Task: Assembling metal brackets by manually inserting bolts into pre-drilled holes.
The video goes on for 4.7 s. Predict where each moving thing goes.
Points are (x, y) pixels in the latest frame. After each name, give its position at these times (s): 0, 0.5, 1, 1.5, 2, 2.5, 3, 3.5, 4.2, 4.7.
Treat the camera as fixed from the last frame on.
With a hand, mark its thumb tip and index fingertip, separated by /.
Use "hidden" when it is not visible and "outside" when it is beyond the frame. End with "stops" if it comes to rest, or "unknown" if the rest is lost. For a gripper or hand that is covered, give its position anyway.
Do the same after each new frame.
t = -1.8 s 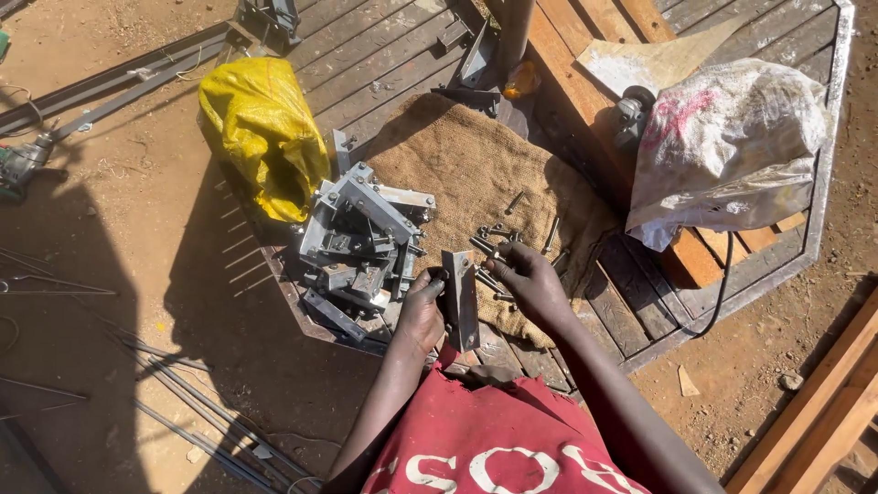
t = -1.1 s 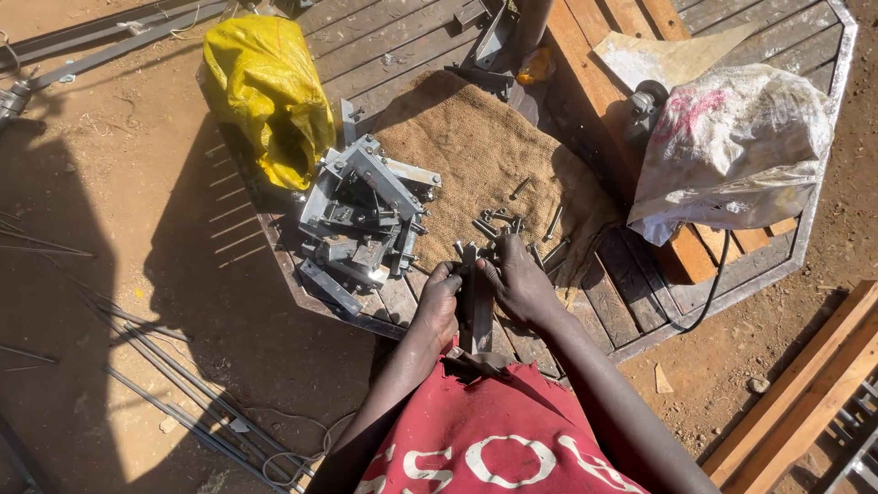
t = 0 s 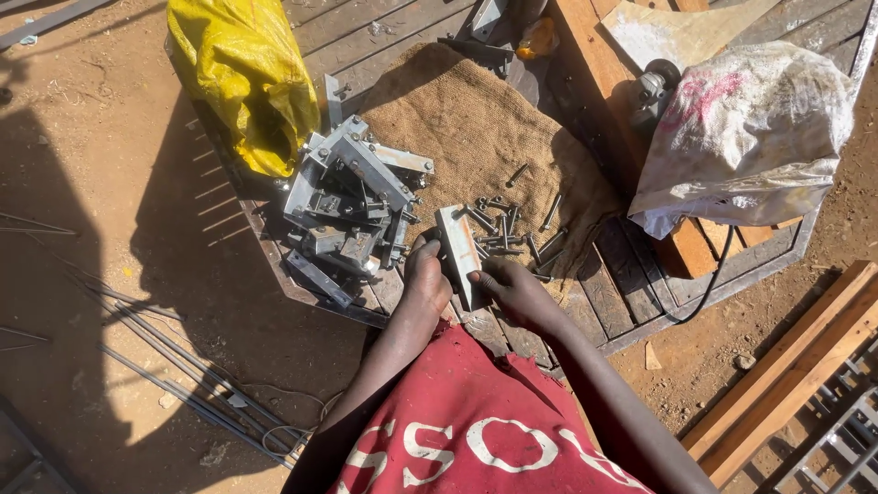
steel angle bracket: (460, 257) (445, 228) (433, 243) (436, 242) (428, 257) (449, 274) (442, 284) (444, 295) (442, 311) (453, 315)
long steel bolt: (477, 217) (454, 190) (444, 200) (446, 201) (434, 212) (463, 223) (454, 233) (445, 243) (453, 261) (460, 264)
left hand: (442, 240)/(439, 229) (432, 170)/(429, 184) (413, 189)/(428, 213) (415, 191)/(441, 216) (400, 214)/(416, 223) (432, 229)/(429, 227) (421, 227)/(425, 217) (416, 247)/(431, 247) (431, 260)/(435, 272) (430, 266)/(451, 277)
right hand: (469, 274)/(475, 283) (474, 208)/(475, 225) (492, 203)/(494, 190) (481, 201)/(476, 194) (492, 180)/(495, 177) (504, 215)/(501, 209) (456, 269)/(462, 263) (456, 269)/(463, 264) (463, 249)/(468, 287) (472, 256)/(470, 274)

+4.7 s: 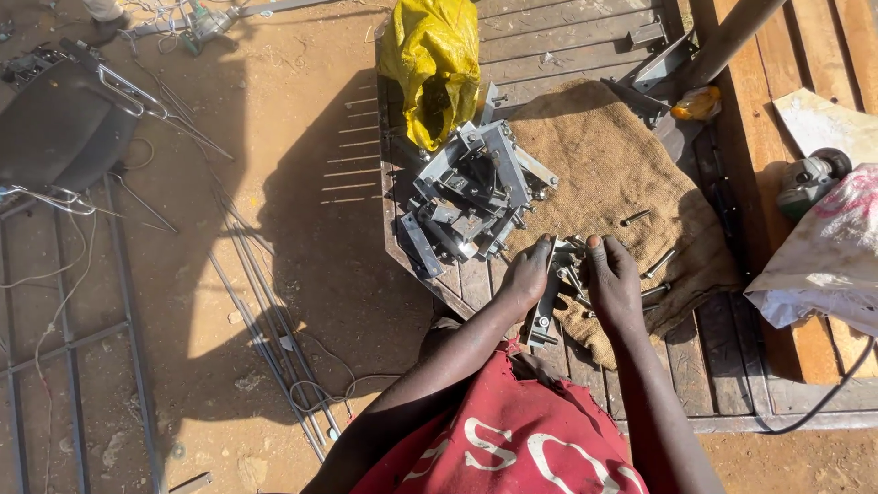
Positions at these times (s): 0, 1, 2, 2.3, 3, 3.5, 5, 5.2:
steel angle bracket: (546, 294) (550, 297) (550, 297) (541, 286) (553, 300) (578, 306) (598, 313) (597, 304)
long steel bolt: (572, 247) (574, 250) (575, 249) (563, 257) (564, 258) (582, 267) (609, 274) (612, 276)
left hand: (545, 239)/(554, 263) (539, 245)/(553, 256) (548, 242)/(562, 259) (536, 235)/(547, 250) (563, 273)/(573, 270) (585, 298)/(573, 308) (603, 286)/(593, 300) (600, 274)/(594, 292)
right hand: (590, 238)/(579, 258) (596, 252)/(577, 235) (594, 254)/(580, 241) (564, 290)/(565, 292) (572, 291)/(578, 304) (657, 287)/(656, 287) (625, 281)/(610, 302) (642, 282)/(630, 270)

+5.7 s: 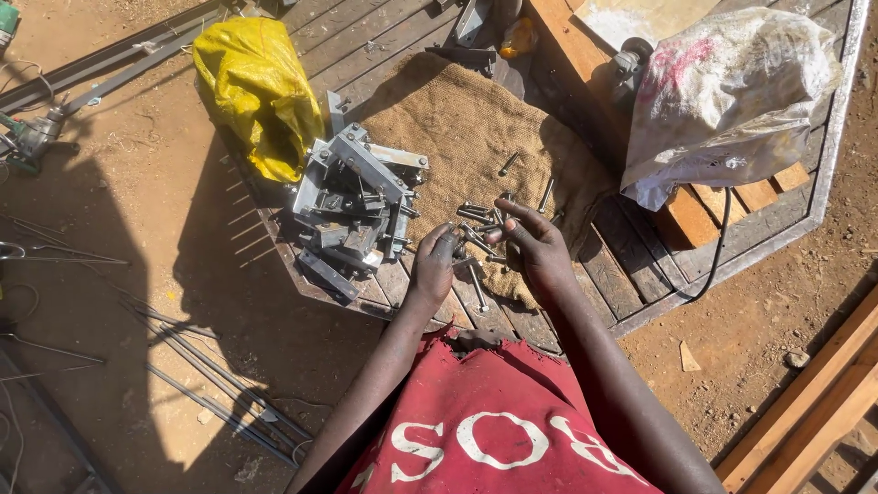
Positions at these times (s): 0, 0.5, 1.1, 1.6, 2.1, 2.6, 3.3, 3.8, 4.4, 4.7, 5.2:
steel angle bracket: (457, 261) (458, 259) (459, 260) (461, 260) (349, 214) (330, 209) stops
left hand: (451, 230)/(456, 244) (450, 225)/(455, 242) (446, 223)/(449, 238) (443, 225)/(450, 235) (369, 192)/(372, 204) (372, 225)/(374, 217) (415, 207)/(419, 206) (437, 225)/(442, 230) (438, 252)/(439, 257) (443, 243)/(445, 247) (279, 55)/(293, 62)
right hand: (508, 221)/(502, 200) (500, 220)/(495, 198) (481, 229)/(478, 197) (476, 234)/(474, 204) (509, 234)/(507, 233) (533, 231)/(532, 228) (479, 216)/(479, 212) (533, 250)/(530, 254) (512, 225)/(523, 229) (499, 217)/(511, 212) (473, 161)/(492, 155)

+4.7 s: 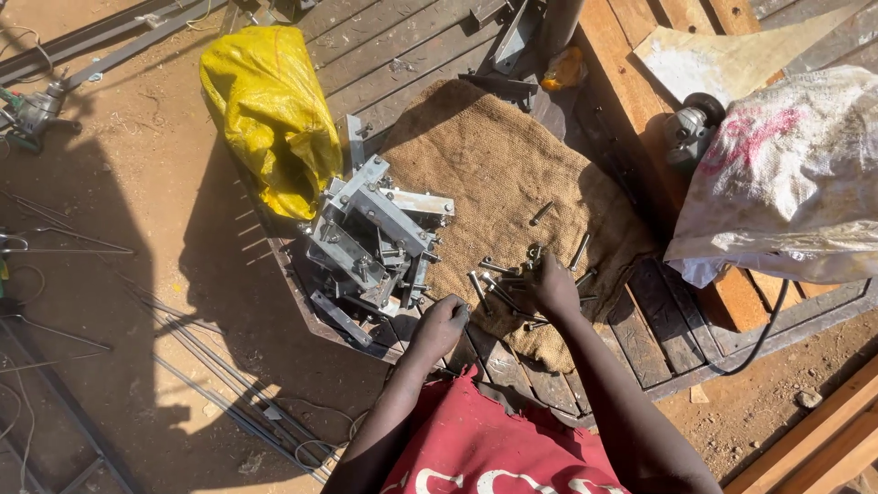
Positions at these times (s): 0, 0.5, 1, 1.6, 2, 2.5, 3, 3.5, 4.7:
bunch of bolted steel brackets: hidden outside outside outside (427, 44) (474, 168) stops
steel angle bracket with bolts: hidden outside outside outside outside (230, 4) outside (444, 168) (444, 168)
steel angle bracket: (501, 88) (501, 88) (501, 88) (501, 88) (501, 88) (501, 88) (501, 88) (515, 82) (446, 339)
left hand: (466, 316)/(467, 318) (296, 110)/(311, 115) outside outside (392, 24)/(392, 9) outside outside (505, 75)/(506, 72) (444, 320)/(444, 323)
right hand: (526, 278)/(539, 272) (500, 205)/(521, 199) (512, 197)/(526, 194) (511, 213)/(531, 205) (513, 209)/(530, 205) (514, 207)/(527, 209) (508, 208)/(529, 205) (519, 222)/(538, 211) (603, 250)/(609, 249)

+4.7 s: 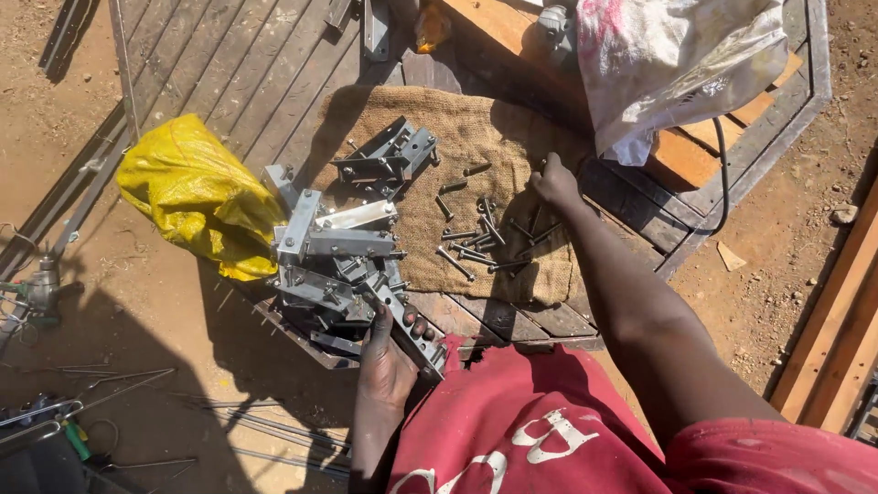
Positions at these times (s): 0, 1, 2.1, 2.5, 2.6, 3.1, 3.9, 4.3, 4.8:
steel angle bracket: (403, 322) (460, 297) (434, 298) (420, 289) (406, 290) (417, 267) (406, 278) (400, 265) (409, 276)
left hand: (386, 307)/(391, 309) (458, 312)/(458, 285) (433, 305)/(434, 316) (396, 293)/(405, 297) (383, 291)/(391, 296) (398, 263)/(405, 270) (389, 271)/(395, 278) (379, 260)/(386, 265) (375, 260)/(390, 260)
right hand: (538, 175)/(545, 171) (449, 305)/(462, 291) (465, 314)/(447, 296) (462, 235)/(457, 232) (491, 210)/(491, 210) (500, 225)/(494, 225) (452, 226)/(447, 218) (465, 226)/(464, 214) (449, 217)/(457, 218)

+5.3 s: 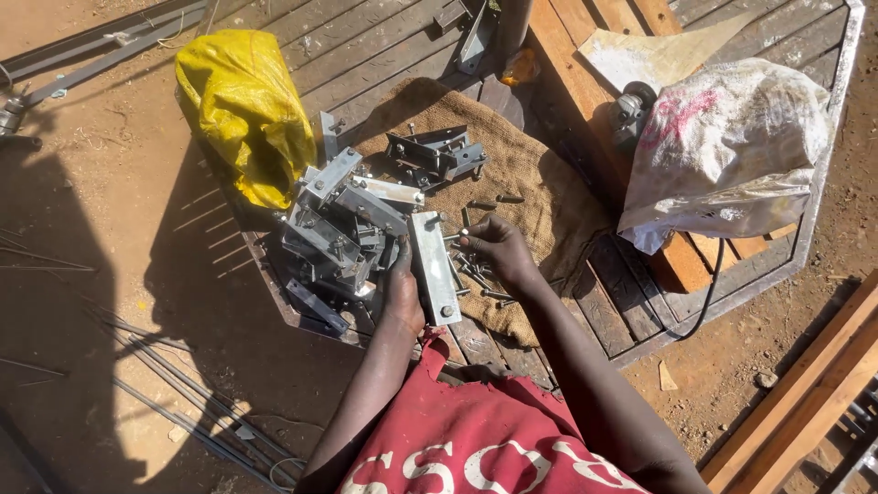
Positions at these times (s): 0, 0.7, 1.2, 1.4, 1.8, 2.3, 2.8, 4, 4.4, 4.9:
steel angle bracket: (435, 268) (423, 296) (423, 309) (426, 307) (423, 314) (414, 322) (449, 325) (428, 352) (436, 357) (429, 338)
long steel bolt: (454, 237) (441, 259) (443, 271) (445, 273) (445, 281) (434, 294) (476, 304) (460, 310) (469, 319) (452, 311)
left hand: (413, 237)/(432, 238) (396, 265)/(415, 258) (393, 276)/(421, 275) (400, 278)/(426, 278) (399, 282)/(425, 284) (388, 292)/(406, 289) (427, 292)/(449, 293) (413, 307)/(427, 313) (421, 312)/(433, 322) (410, 306)/(428, 309)
right hand: (460, 241)/(475, 238) (444, 268)/(449, 239) (448, 277)/(450, 262) (451, 280)/(454, 267) (451, 287)/(453, 272) (439, 300)/(439, 286) (478, 318)/(478, 297) (465, 301)/(460, 326) (481, 294)/(461, 319) (456, 318)/(456, 298)

